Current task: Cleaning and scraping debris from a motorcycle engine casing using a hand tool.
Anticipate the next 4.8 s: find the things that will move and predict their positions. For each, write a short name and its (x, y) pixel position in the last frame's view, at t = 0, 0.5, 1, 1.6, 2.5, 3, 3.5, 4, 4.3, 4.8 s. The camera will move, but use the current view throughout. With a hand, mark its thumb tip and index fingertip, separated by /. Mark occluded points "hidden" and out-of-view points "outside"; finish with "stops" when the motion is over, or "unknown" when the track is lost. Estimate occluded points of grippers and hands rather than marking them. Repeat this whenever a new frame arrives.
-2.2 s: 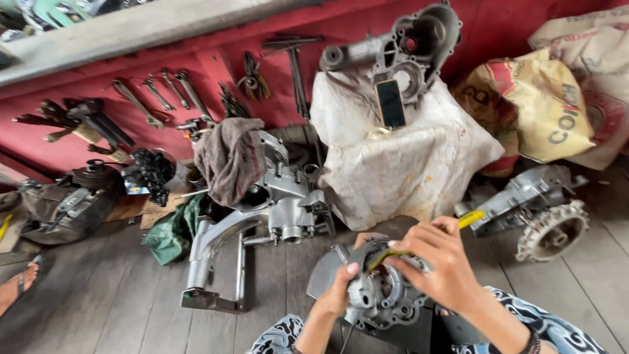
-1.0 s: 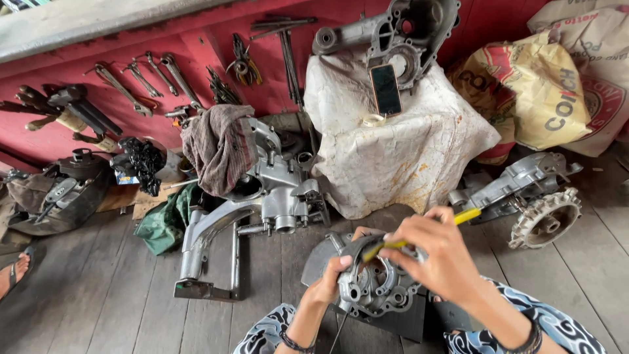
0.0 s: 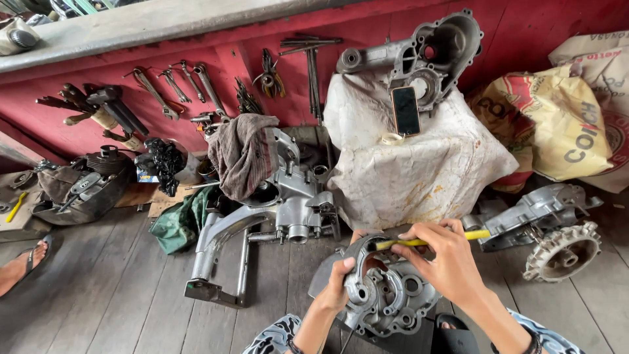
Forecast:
yellow-handled wire brush: (430, 240) (440, 257) (439, 268) (438, 271) (438, 263) (432, 267) (429, 275) (418, 290) (441, 268) (435, 270)
curved metal brake shoe: (358, 255) (361, 255) (365, 262) (362, 263) (366, 262) (364, 268) (360, 270) (359, 268) (356, 267) (365, 271)
left hand: (351, 260)/(377, 237) (367, 279)/(377, 232) (366, 279)/(384, 240) (368, 278)/(377, 226) (364, 273)/(385, 231) (363, 273)/(391, 235) (356, 275)/(388, 235) (353, 276)/(389, 240) (351, 281)/(380, 242) (358, 281)/(387, 247)
right hand: (396, 252)/(405, 243) (404, 254)/(416, 252) (403, 263)/(413, 261) (403, 266)/(414, 266) (403, 267)/(412, 259) (396, 274)/(399, 267) (391, 279)/(397, 278) (385, 298)/(396, 290) (402, 267)/(416, 264) (402, 276)/(414, 275)

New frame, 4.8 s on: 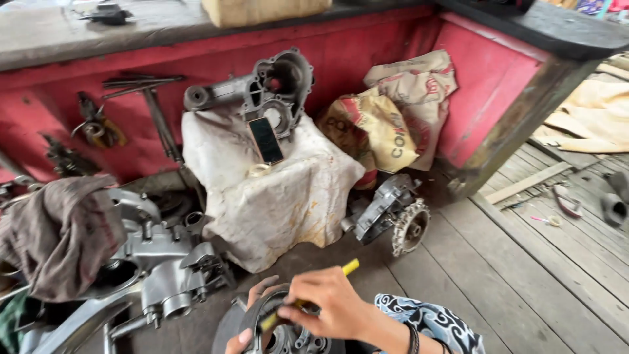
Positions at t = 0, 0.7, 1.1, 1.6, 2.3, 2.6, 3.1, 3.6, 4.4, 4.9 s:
yellow-handled wire brush: (311, 293) (302, 281) (316, 262) (318, 277) (325, 272) (328, 274) (336, 259) (319, 279) (319, 291) (319, 277)
curved metal brake shoe: (255, 315) (240, 297) (248, 303) (250, 314) (245, 311) (242, 319) (227, 305) (268, 312) (257, 321) (256, 318)
left hand: (248, 332)/(274, 279) (253, 288)/(245, 269) (263, 293)/(250, 260) (264, 349)/(281, 276) (269, 349)/(261, 271) outside/(247, 271) (214, 341)/(242, 262) (258, 312)/(289, 291) (251, 340)/(285, 285) (251, 335)/(284, 283)
right hand: (283, 312)/(293, 307) (274, 295)/(285, 288) (280, 282)/(300, 269) (283, 295)/(296, 287) (291, 280)/(308, 277) (294, 281)/(311, 282) (303, 263)/(314, 262) (285, 305)/(295, 296) (282, 313)/(294, 309) (295, 305)/(298, 289)

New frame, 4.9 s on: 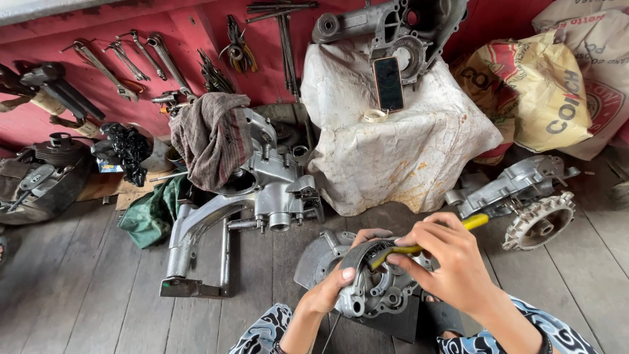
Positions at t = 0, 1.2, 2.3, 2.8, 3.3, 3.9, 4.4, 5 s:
yellow-handled wire brush: (429, 241) (437, 249) (440, 232) (440, 223) (431, 237) (434, 231) (428, 244) (422, 249)
curved metal brake shoe: (356, 259) (344, 253) (354, 251) (347, 246) (347, 255) (349, 256) stops
left hand: (353, 272)/(387, 235) (356, 297)/(354, 214) (350, 263)/(374, 226) (342, 266)/(359, 218) (357, 287)/(364, 218) (363, 299)/(364, 219) (359, 295)/(372, 224) (353, 287)/(382, 232)
right hand: (394, 259)/(402, 246) (396, 242)/(414, 245) (387, 244)/(395, 237) (390, 235)/(400, 230) (381, 248)/(396, 242) (388, 243)/(403, 235) (382, 259)/(395, 251) (375, 273)/(385, 263)

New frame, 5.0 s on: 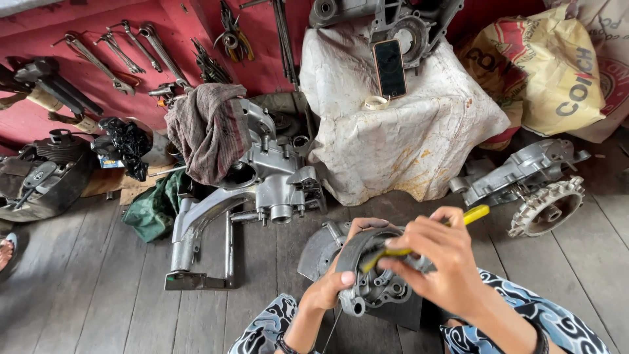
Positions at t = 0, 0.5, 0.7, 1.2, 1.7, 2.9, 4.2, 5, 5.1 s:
yellow-handled wire brush: (425, 239) (428, 232) (414, 252) (425, 250) (415, 269) (422, 272) (430, 264) (430, 270) (437, 264)
curved metal brake shoe: (352, 252) (356, 252) (353, 249) (350, 246) (349, 247) (348, 245) (383, 274) (373, 266) (370, 258)
left hand: (353, 280)/(383, 222) (355, 276)/(388, 227) (352, 279)/(387, 226) (347, 276)/(382, 220) (348, 276)/(376, 213) (342, 270)/(380, 207) (367, 281)/(391, 271) (345, 272)/(350, 290) (343, 268)/(350, 286)
right hand: (376, 264)/(387, 254) (388, 257)/(398, 244) (376, 284)/(388, 269) (381, 256)/(395, 257) (371, 286)/(391, 283) (384, 297)/(394, 281) (391, 302)/(400, 283) (386, 297)/(396, 284) (391, 292)/(397, 279)

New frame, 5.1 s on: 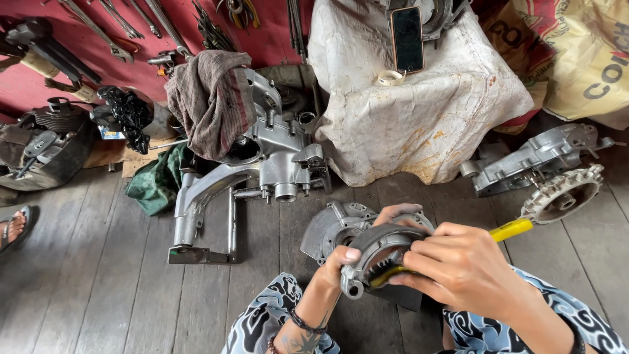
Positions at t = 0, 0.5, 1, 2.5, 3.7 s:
yellow-handled wire brush: (450, 252) (472, 233) (461, 223) (426, 220) (450, 209)
curved metal brake shoe: (375, 242) (356, 234) (366, 229) (350, 229) (364, 229)
left hand: (348, 251)/(355, 269) (356, 273)/(373, 185) (361, 241)/(393, 208) (335, 294)/(363, 172) (355, 288)/(374, 183)
right hand: (399, 279)/(407, 266) (416, 222)/(438, 226) (407, 222)/(423, 223) (409, 226)/(420, 201) (395, 224)/(396, 219)

